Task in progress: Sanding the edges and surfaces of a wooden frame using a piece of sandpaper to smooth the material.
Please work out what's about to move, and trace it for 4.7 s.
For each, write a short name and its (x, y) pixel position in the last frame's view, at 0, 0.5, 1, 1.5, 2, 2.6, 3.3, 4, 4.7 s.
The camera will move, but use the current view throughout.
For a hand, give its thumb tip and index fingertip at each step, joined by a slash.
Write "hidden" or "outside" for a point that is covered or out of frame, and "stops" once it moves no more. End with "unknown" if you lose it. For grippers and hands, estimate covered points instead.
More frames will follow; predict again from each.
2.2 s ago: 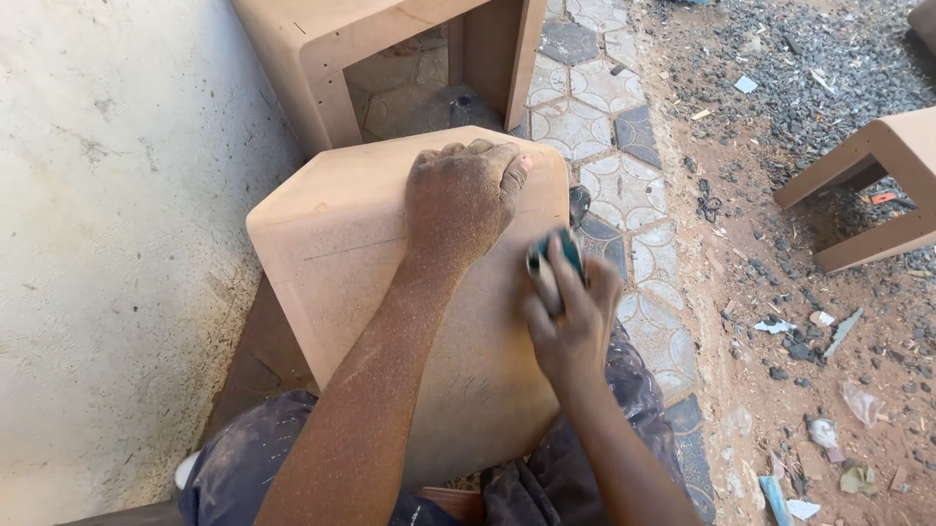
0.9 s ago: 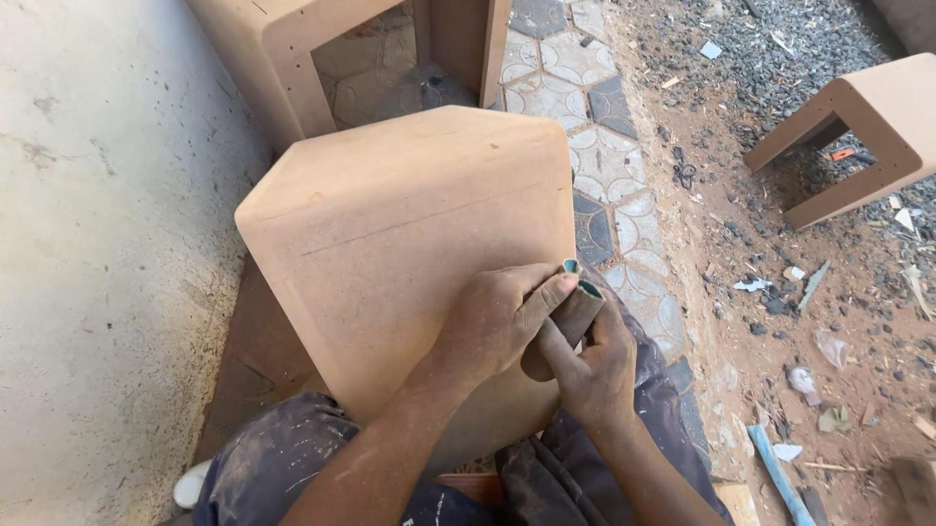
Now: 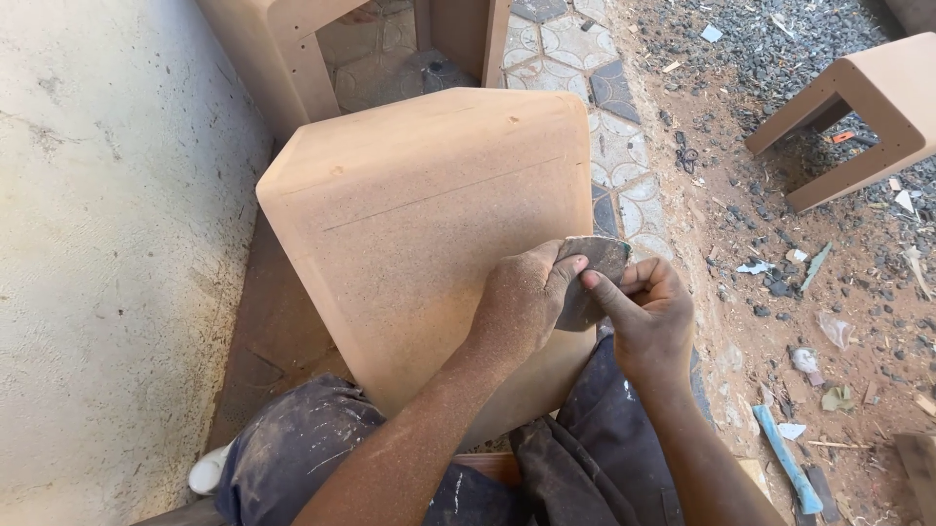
folded sandpaper: (591, 278) (592, 281) (624, 295) (628, 286) (611, 246) (568, 256) (549, 215) (557, 160) (561, 155)
left hand: (578, 251)/(566, 243) (588, 275)/(586, 251) (610, 316)/(599, 300) (621, 296)/(604, 270) (585, 248)/(584, 247) (529, 168)/(477, 109) (528, 149)/(480, 116) (540, 152)/(480, 112) (521, 154)/(479, 113)
right hand: (587, 277)/(619, 288) (600, 274)/(631, 269) (615, 273)/(596, 251) (627, 272)/(614, 260) (597, 262)/(622, 225) (559, 277)/(584, 236) (546, 232)/(568, 191) (529, 188)/(569, 140) (532, 192)/(579, 134)

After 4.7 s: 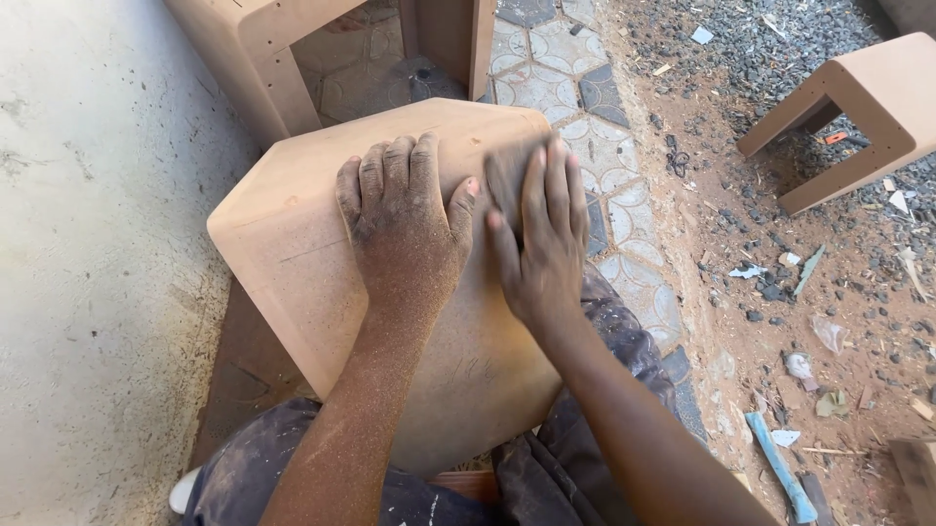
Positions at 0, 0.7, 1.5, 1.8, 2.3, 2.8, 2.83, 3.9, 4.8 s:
folded sandpaper: (515, 178) (534, 139) (515, 201) (508, 220) (527, 176) (613, 187) (611, 193) (596, 194) (575, 172)
wooden frame with rounded corners: (401, 269) (403, 271) (405, 278) (405, 275) (410, 280) (419, 287) (421, 287) (435, 286) (429, 283)
left hand: (473, 179)/(427, 138) (473, 178)/(426, 141) (475, 176)/(425, 141) (457, 172)/(426, 140) (454, 169)/(425, 144) (498, 206)/(439, 169) (498, 207)/(440, 171) (501, 139)/(492, 166) (497, 142)/(491, 165)
right hand: (486, 216)/(532, 157) (513, 164)/(547, 95) (495, 231)/(527, 170) (487, 259)/(517, 193) (497, 207)/(546, 131) (622, 178)/(632, 133) (619, 184)/(625, 145) (557, 139)/(575, 115) (541, 131)/(557, 110)

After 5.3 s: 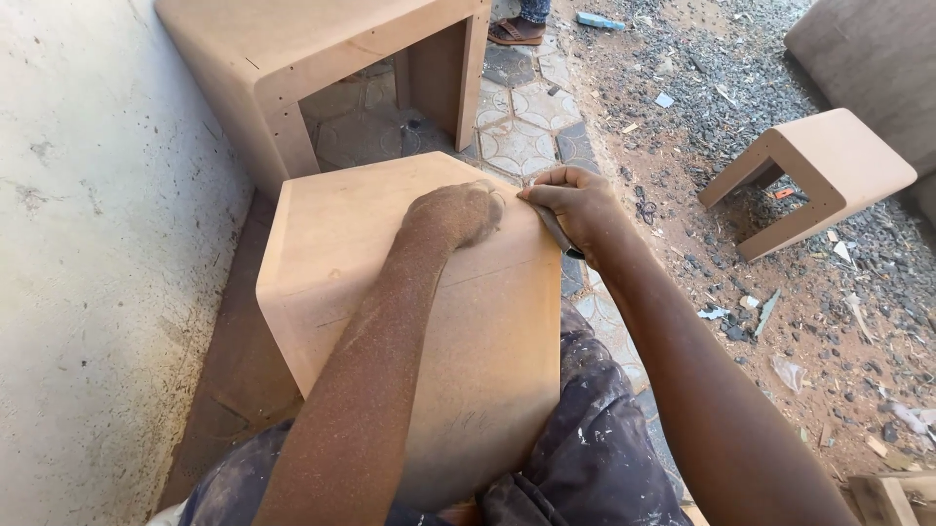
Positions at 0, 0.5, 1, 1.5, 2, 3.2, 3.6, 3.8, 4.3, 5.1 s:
folded sandpaper: (554, 228) (564, 236) (558, 239) (570, 284) (513, 184) (538, 209) (543, 211) (519, 198) (555, 242) (523, 195)
wooden frame with rounded corners: (421, 319) (421, 317) (420, 315) (419, 311) (419, 296) (415, 318) (422, 314) (421, 315) (421, 315) (420, 305)
left hand: (487, 202)/(479, 218) (494, 202)/(490, 203) (491, 191)/(487, 198) (487, 191)/(484, 190) (468, 194)/(457, 182) (479, 212)/(484, 186) (489, 206)/(487, 194) (480, 204)/(482, 189) (489, 211)/(482, 202) (485, 198)/(479, 208)
right hand: (528, 195)/(532, 185) (532, 195)/(538, 187) (536, 190)/(550, 177) (565, 230)/(553, 225) (466, 173)/(471, 175) (519, 196)/(513, 191) (500, 181)/(526, 173) (506, 195)/(512, 180) (540, 211)/(542, 196) (479, 169)/(486, 172)

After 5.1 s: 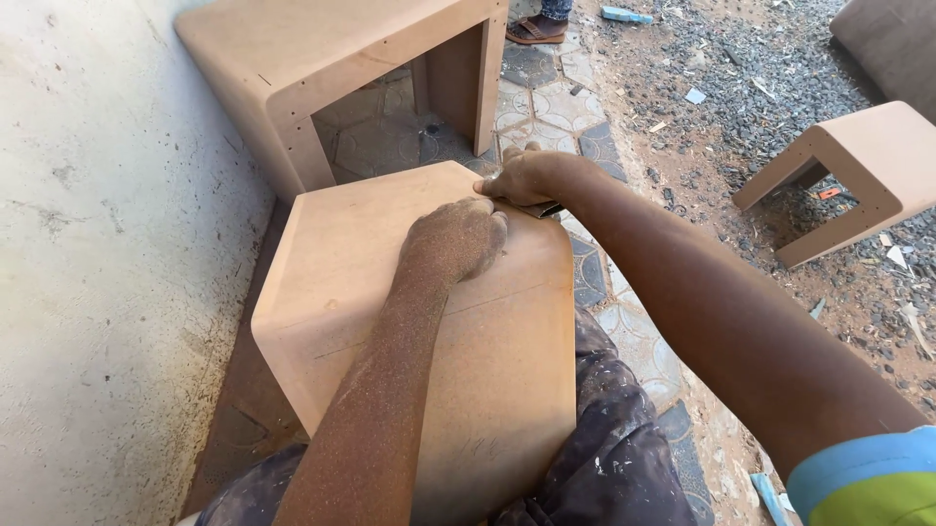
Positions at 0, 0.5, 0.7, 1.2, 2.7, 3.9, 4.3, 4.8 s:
folded sandpaper: (537, 209) (578, 255) (594, 272) (544, 219) (573, 328) (549, 239) (541, 224) (532, 199)
left hand: (493, 216)/(488, 225) (518, 218)/(519, 214) (511, 218)/(514, 216) (507, 211)/(507, 207) (497, 224)/(489, 215) (481, 198)/(474, 194) (486, 165)/(485, 183) (507, 148)/(495, 182)
right hand: (490, 183)/(499, 185) (512, 186)/(536, 193) (525, 192)/(550, 200) (511, 193)/(516, 191) (587, 284)/(583, 275) (523, 197)/(551, 201) (503, 198)/(511, 203) (502, 173)/(526, 165)

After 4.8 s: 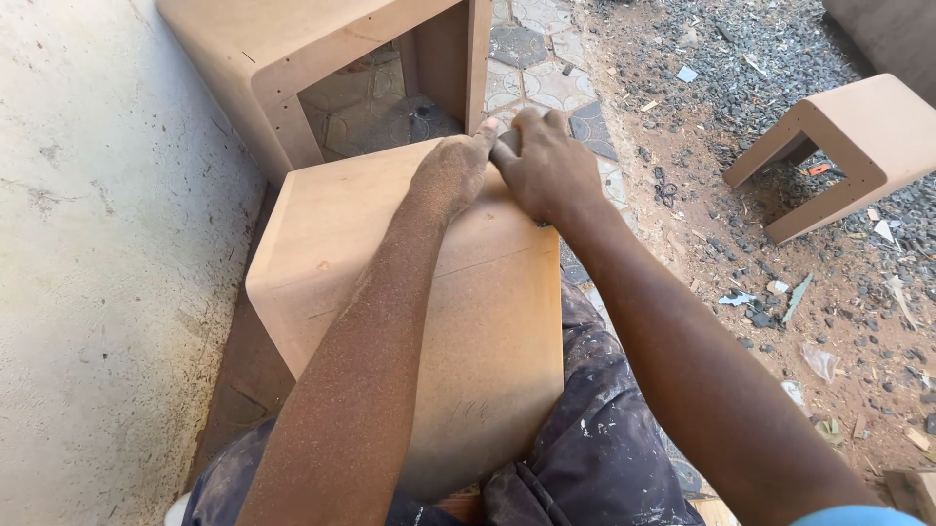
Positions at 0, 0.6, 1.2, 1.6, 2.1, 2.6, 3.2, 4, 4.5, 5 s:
folded sandpaper: (519, 168) (548, 278) (519, 191) (529, 219) (547, 283) (538, 183) (539, 233) (542, 181) (528, 208) (527, 191)
left hand: (493, 117)/(483, 154) (489, 136)/(482, 157) (489, 93)/(474, 149) (496, 97)/(483, 151) (501, 119)/(479, 162) (477, 107)/(479, 153) (489, 92)/(479, 146) (487, 97)/(479, 149) (482, 104)/(480, 158) (477, 98)/(478, 150)
right hand: (489, 142)/(513, 135) (525, 266)/(561, 227) (466, 159)/(464, 156) (483, 179)/(497, 169) (536, 254)/(560, 225) (475, 139)/(453, 168) (519, 208)/(547, 183) (525, 152)/(541, 160) (506, 152)/(530, 173) (465, 184)/(486, 188)

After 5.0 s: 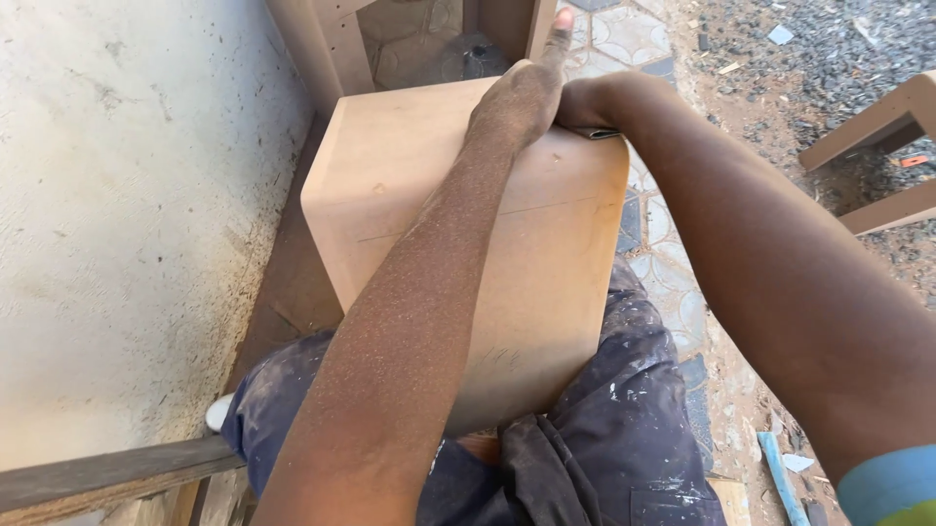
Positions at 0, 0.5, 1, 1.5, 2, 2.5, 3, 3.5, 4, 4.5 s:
folded sandpaper: (594, 131) (605, 160) (631, 185) (619, 195) (594, 168) (579, 199) (582, 171) (583, 152) (602, 156) (595, 188)
wooden frame with rounded corners: (468, 240) (467, 246) (465, 248) (463, 243) (462, 246) (462, 246) (461, 245) (468, 248) (473, 255) (471, 260)
left hand: (564, 6)/(547, 79) (578, 15)/(563, 105) (595, 22)/(566, 98) (575, 5)/(556, 115) outside/(544, 86) (560, 74)/outside outside/(549, 97) outside/(536, 74) outside/(546, 67) (568, 37)/(538, 87)
right hand: (529, 115)/(547, 125) (561, 103)/(577, 106) (611, 167)/(646, 131) (607, 172)/(635, 147) (560, 73)/(589, 84) (558, 86)/(582, 91) (500, 239)/(537, 177) (554, 115)/(557, 124) (547, 101)/(562, 111) (583, 174)/(622, 115)

